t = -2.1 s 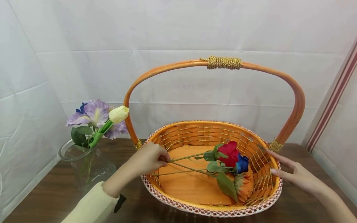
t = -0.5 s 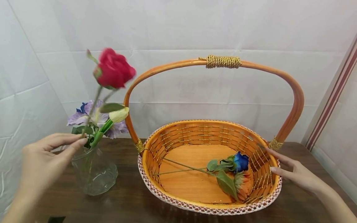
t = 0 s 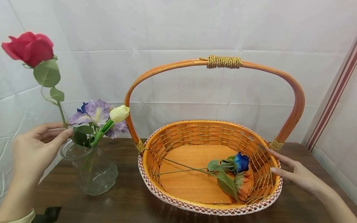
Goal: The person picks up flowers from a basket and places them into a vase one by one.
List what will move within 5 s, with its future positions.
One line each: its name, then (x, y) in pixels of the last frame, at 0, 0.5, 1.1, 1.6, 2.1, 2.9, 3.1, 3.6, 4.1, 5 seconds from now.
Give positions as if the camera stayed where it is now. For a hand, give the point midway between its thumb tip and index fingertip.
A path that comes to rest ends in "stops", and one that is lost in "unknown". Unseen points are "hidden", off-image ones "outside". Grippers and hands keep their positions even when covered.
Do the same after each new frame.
red rose: (31, 51) (66, 74) (71, 111) stops
orange sunflower: (240, 185) (240, 185) (240, 185) (240, 185) (240, 185) (240, 185) (240, 185) (240, 185) (239, 185) (240, 174)
left hand: (73, 129) (81, 136) (79, 141) (106, 145) (143, 149) (172, 156) (174, 157) (175, 162) (173, 167) (165, 155)

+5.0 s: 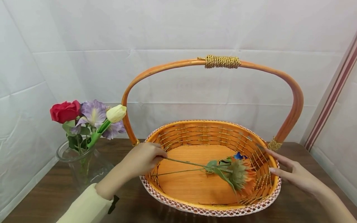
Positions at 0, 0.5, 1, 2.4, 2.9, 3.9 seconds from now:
orange sunflower: (239, 175) (226, 164) (192, 124) (72, 65) (99, 104) (100, 103)
left hand: (163, 156) (143, 155) (115, 153) (76, 140) (81, 139) (129, 150)

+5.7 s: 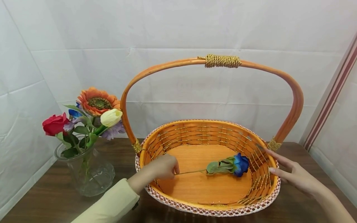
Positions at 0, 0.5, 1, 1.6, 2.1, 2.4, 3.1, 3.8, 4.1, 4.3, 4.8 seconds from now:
blue rose: (240, 165) (250, 172) (253, 149) (239, 130) (201, 99) (151, 61) (29, 25) (80, 69) (86, 78) (82, 83) (72, 87)
left hand: (173, 172) (174, 166) (169, 158) (146, 152) (111, 148) (85, 140) (72, 131) (80, 133) (78, 132) (77, 130) (76, 129)

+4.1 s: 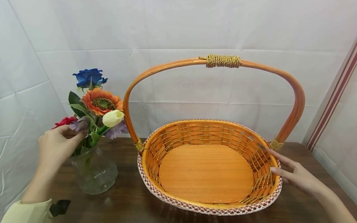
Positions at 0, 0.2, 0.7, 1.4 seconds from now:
blue rose: (89, 79) (86, 83) (76, 88) (62, 104)
left hand: (82, 131) (80, 129) (80, 128) (81, 144)

